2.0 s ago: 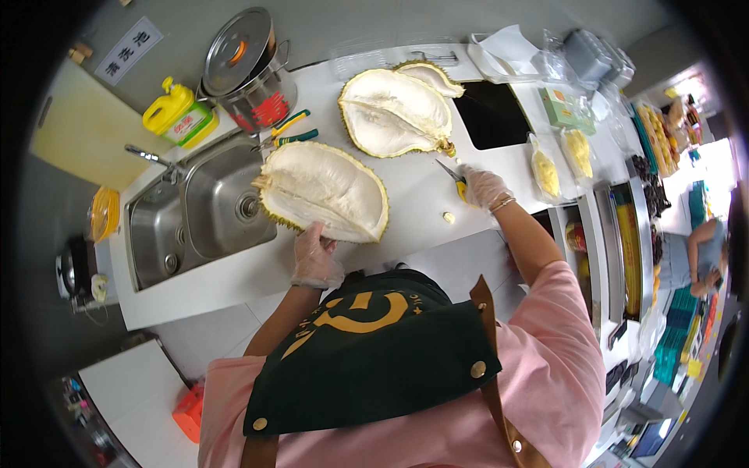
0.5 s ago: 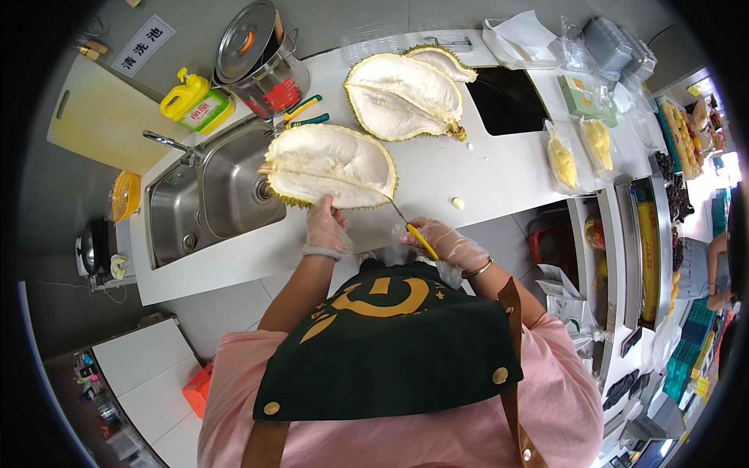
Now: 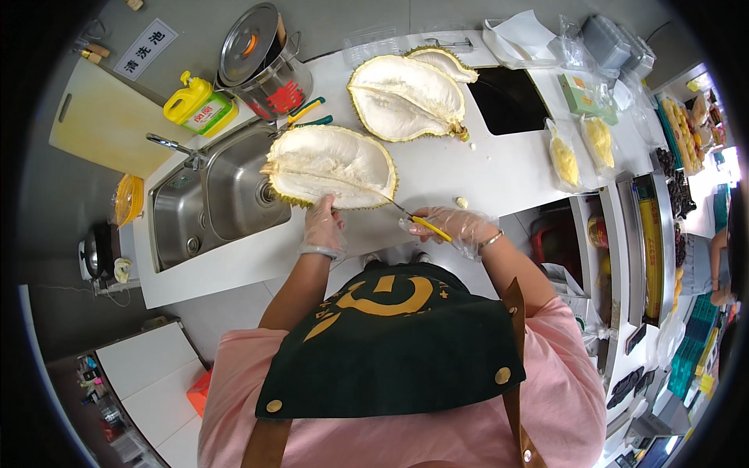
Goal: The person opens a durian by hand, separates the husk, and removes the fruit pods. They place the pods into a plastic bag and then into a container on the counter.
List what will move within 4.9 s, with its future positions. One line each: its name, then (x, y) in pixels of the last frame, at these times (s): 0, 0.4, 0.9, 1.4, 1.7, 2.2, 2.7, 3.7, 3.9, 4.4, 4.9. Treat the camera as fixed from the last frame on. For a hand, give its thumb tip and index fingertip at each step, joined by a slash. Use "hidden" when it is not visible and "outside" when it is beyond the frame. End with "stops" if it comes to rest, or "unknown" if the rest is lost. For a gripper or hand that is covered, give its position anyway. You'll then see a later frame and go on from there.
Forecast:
spiky durian husk section: (331, 166) (333, 167) (333, 165) (341, 170) (334, 172) (345, 199) (364, 192) (370, 197) (372, 197) (375, 193) (380, 197)
yellow and teal scissors: (417, 220) (415, 217) (426, 179) (408, 172) stops
left hand: (330, 194)/(332, 197) (333, 194)/(335, 197) (322, 185)/(325, 189) (320, 178)/(321, 181) (313, 172)/(312, 182) (318, 202)/(315, 185) (354, 249)/(358, 230) (344, 264)/(351, 250) (351, 259)/(349, 244) (338, 228)/(335, 222) (300, 185)/(299, 186)
right hand: (405, 231)/(414, 225) (416, 239)/(428, 220) (437, 190)/(439, 179) (361, 238)/(357, 213) (344, 233)/(345, 215) (365, 236)/(373, 214) (378, 253)/(389, 228) (351, 264)/(378, 246) (347, 260)/(380, 244) (351, 249)/(382, 233) (358, 250)/(386, 233)

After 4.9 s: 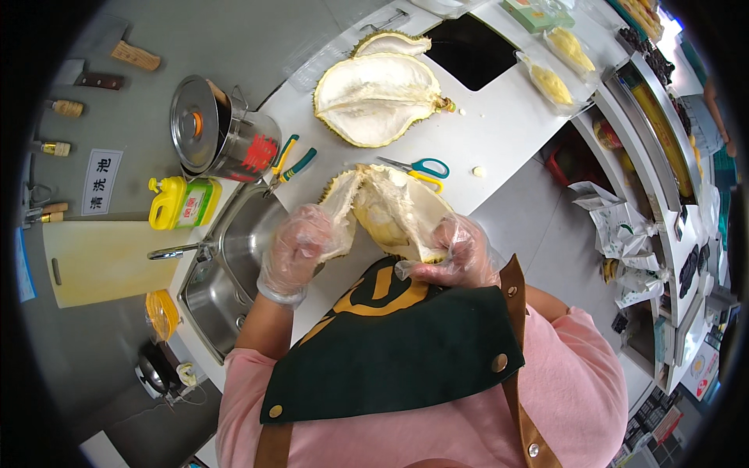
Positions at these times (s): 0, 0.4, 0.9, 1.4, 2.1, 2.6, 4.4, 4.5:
spiky durian husk section: (406, 213) (402, 211) (412, 204) (405, 194) (407, 203) (408, 206) (401, 207) (399, 206)
small durian husk wedge: (337, 214) (297, 205) (300, 204) stops
large yellow durian pod: (382, 220) (385, 216) (398, 208) (393, 196) (394, 201) (396, 208) (394, 201) (391, 200)
left hand: (325, 243)/(323, 242) (234, 189)/(248, 197) (232, 193)/(250, 193) (243, 221)/(255, 217) (377, 224)/(395, 213) (387, 226)/(390, 210) (378, 218)/(378, 207) (377, 217)/(377, 207)
right hand: (410, 275)/(428, 244) (427, 264)/(450, 241) (473, 225)/(485, 215) (475, 202)/(482, 202) (475, 233)/(474, 230) (466, 210)/(460, 207) (415, 178)/(409, 174) (416, 177)/(413, 167)

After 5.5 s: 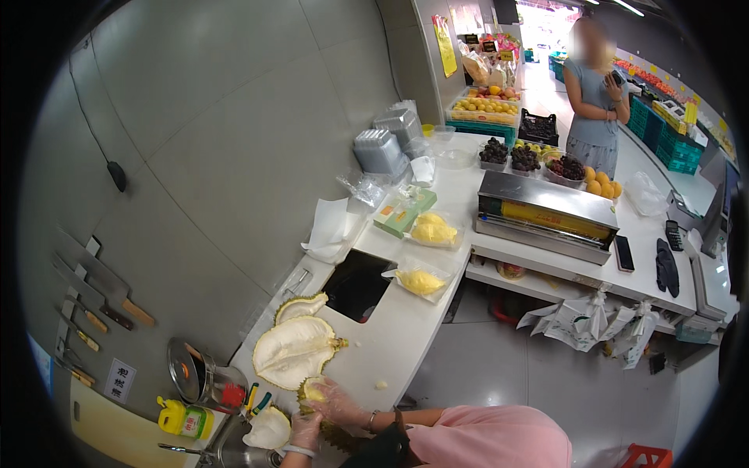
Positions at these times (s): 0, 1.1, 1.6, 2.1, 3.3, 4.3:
spiky durian husk section: (321, 409) (357, 429) (356, 428) (352, 426) (308, 422) (295, 394)
large yellow durian pod: (316, 392) (342, 400) (344, 400) (344, 397) (368, 358) (461, 248)
left hand: (323, 411)/(319, 408) (344, 410)/(339, 420) (343, 413)/(340, 422) (342, 409)/(337, 418) (291, 429)/(292, 420) (253, 322)/(228, 315)
right hand: (310, 408)/(310, 389) (336, 402)/(335, 390) (342, 398)/(338, 385) (334, 396)/(337, 377) (383, 334)/(350, 333) (476, 218)/(445, 224)

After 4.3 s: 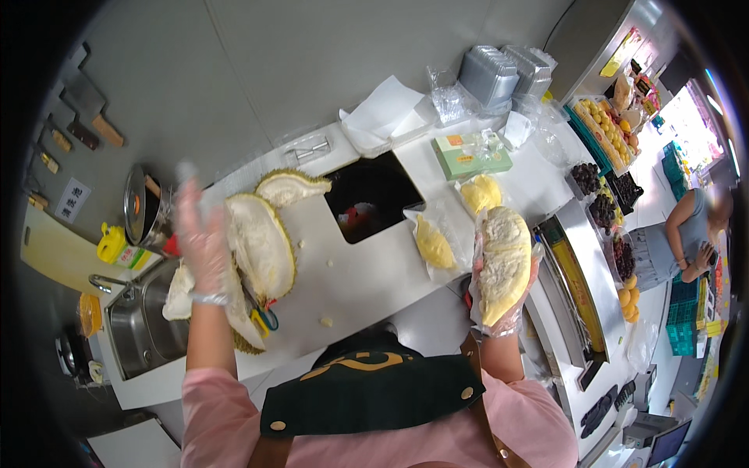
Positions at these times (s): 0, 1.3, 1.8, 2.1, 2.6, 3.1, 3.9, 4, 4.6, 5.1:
large yellow durian pod: (503, 264) (467, 234) (494, 215) (492, 217) (483, 214) (437, 195) (420, 199) (415, 195) (421, 204) (453, 230)
white wrapping paper sheet: hidden (504, 166) (508, 170) (454, 193) (452, 184) (420, 161) (429, 220) (423, 218) (426, 221) (458, 214)
left hand: (221, 203)/(196, 179) (456, 236)/(460, 189) (495, 219)/(474, 165) (439, 190)/(444, 172) (438, 179)/(454, 163) (386, 176)/(435, 160) (372, 170)/(424, 160) (367, 167)/(420, 158) (377, 168)/(422, 160) (421, 195)/(456, 195)
right hand: (542, 254)/(508, 226) (495, 176)/(467, 156) (510, 199)/(501, 166) (524, 204)/(502, 168) (511, 223)/(508, 164) (428, 215)/(461, 143) (476, 222)/(456, 211) (463, 240)/(450, 228) (545, 205)/(506, 188) (489, 215)/(471, 193)

